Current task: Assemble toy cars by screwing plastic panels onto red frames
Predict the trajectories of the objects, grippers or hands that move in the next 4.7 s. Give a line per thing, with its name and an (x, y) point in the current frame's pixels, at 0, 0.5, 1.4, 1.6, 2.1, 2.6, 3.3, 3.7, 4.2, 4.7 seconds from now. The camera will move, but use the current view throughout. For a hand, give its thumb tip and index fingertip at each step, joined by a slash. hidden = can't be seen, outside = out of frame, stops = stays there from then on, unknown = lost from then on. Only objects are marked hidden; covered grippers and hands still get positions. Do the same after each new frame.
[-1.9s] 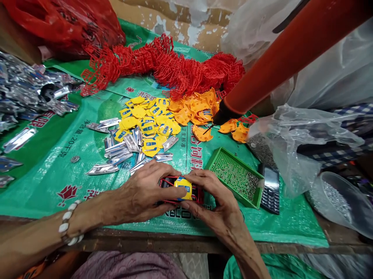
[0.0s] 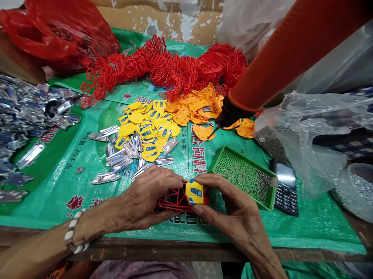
red toy car frame: (182, 197) (181, 199) (182, 200) (183, 199) (183, 196) (184, 196) (197, 193) stops
yellow plastic roof panel: (195, 192) (183, 196) (183, 196) (183, 196) (182, 194) (182, 193) (195, 190) stops
orange-red electric screwdriver: (288, 54) (288, 54) (288, 54) (288, 54) (288, 54) (288, 54) hidden hidden outside hidden
left hand: (176, 210)/(184, 188) (176, 210)/(183, 188) (177, 209)/(186, 191) (177, 209)/(187, 189) (175, 206)/(186, 200) (178, 211)/(185, 198) (190, 201)/(198, 192) (189, 200)/(197, 193) (189, 202)/(196, 195) (191, 201)/(199, 196)
right hand: (189, 205)/(193, 187) (181, 207)/(183, 187) (180, 204)/(181, 194) (179, 207)/(181, 193) (178, 205)/(182, 190) (326, 98)/outside (337, 90)/(344, 85) (325, 97)/(314, 109) (305, 99)/(302, 115) (325, 90)/(326, 94)

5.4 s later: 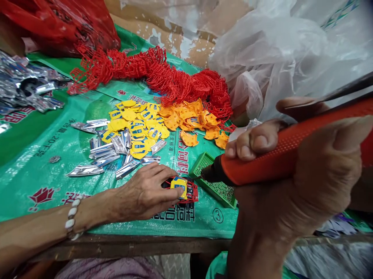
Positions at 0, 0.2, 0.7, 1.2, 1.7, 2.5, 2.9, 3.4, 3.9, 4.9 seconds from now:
orange-red electric screwdriver: (303, 146) (303, 146) (296, 149) (330, 155) (353, 119) (342, 122) (346, 124) (341, 123) (335, 122) (305, 174)

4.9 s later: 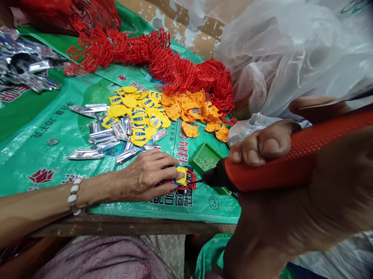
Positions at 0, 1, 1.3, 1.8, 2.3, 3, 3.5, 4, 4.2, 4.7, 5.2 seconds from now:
orange-red electric screwdriver: (312, 153) (314, 165) (352, 125) (345, 114) (333, 121) (331, 121) (333, 128) (294, 154) (288, 149) (280, 147) (278, 149)
left hand: (176, 185)/(179, 178) (175, 183)/(179, 178) (176, 185)/(180, 178) (174, 185)/(180, 180) (174, 185)/(181, 180) (175, 186)/(181, 180) (177, 183)/(183, 179) (180, 185)/(182, 171) stops

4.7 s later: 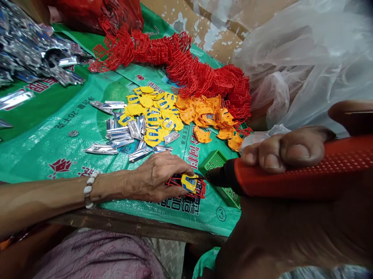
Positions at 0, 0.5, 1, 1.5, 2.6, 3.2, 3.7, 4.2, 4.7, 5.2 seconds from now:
red toy car frame: (187, 185) (187, 185) (185, 183) (185, 183) (171, 171) (173, 172) (168, 173) (171, 174) stops
yellow plastic roof panel: (189, 183) (190, 183) (188, 181) (189, 183) (163, 172) (166, 171) (162, 165) (163, 165) stops
orange plastic hood panel: (202, 136) (202, 136) (202, 136) (202, 136) (194, 132) (184, 169) (181, 172) (184, 174) stops
orange-red electric screwdriver: (318, 170) (316, 173) outside outside stops
left hand: (191, 193)/(193, 177) (190, 193)/(193, 176) (186, 194)/(195, 170) (180, 182)/(193, 148) (168, 186)/(175, 166) (168, 183)/(182, 153) (166, 182)/(179, 167) (178, 185)/(181, 169) (181, 184)/(182, 168) (182, 187)/(183, 170)

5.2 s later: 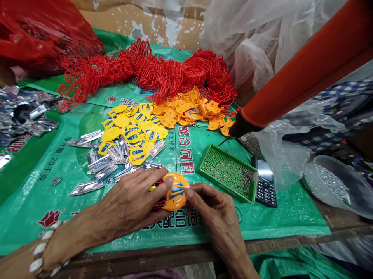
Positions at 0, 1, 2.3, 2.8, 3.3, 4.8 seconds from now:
red toy car frame: (159, 195) (162, 199) (166, 198) (170, 198) stops
orange plastic hood panel: (175, 191) (181, 200) (188, 201) (193, 201) (194, 198) (183, 199)
orange-red electric screwdriver: (309, 66) (309, 66) hidden hidden outside hidden
left hand: (174, 207)/(173, 184) (174, 213)/(175, 189) (174, 206)/(177, 185) (181, 210)/(181, 187) (185, 210)/(182, 189) (175, 206)/(182, 179)
right hand: (184, 189)/(183, 200) (195, 190)/(187, 201) unknown

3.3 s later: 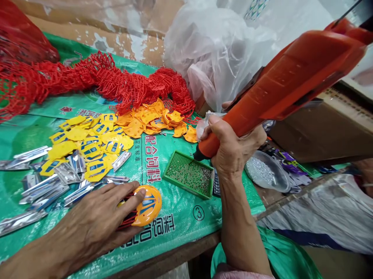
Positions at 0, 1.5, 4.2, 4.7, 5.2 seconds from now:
red toy car frame: (129, 210) (136, 209) (132, 210) (132, 212) (139, 207)
orange-red electric screwdriver: (277, 89) (203, 139) (278, 99) (269, 96) (245, 150)
left hand: (143, 220)/(144, 198) (139, 218)/(145, 188) (140, 217)/(145, 202) (142, 217)/(146, 196) (145, 222)/(147, 190)

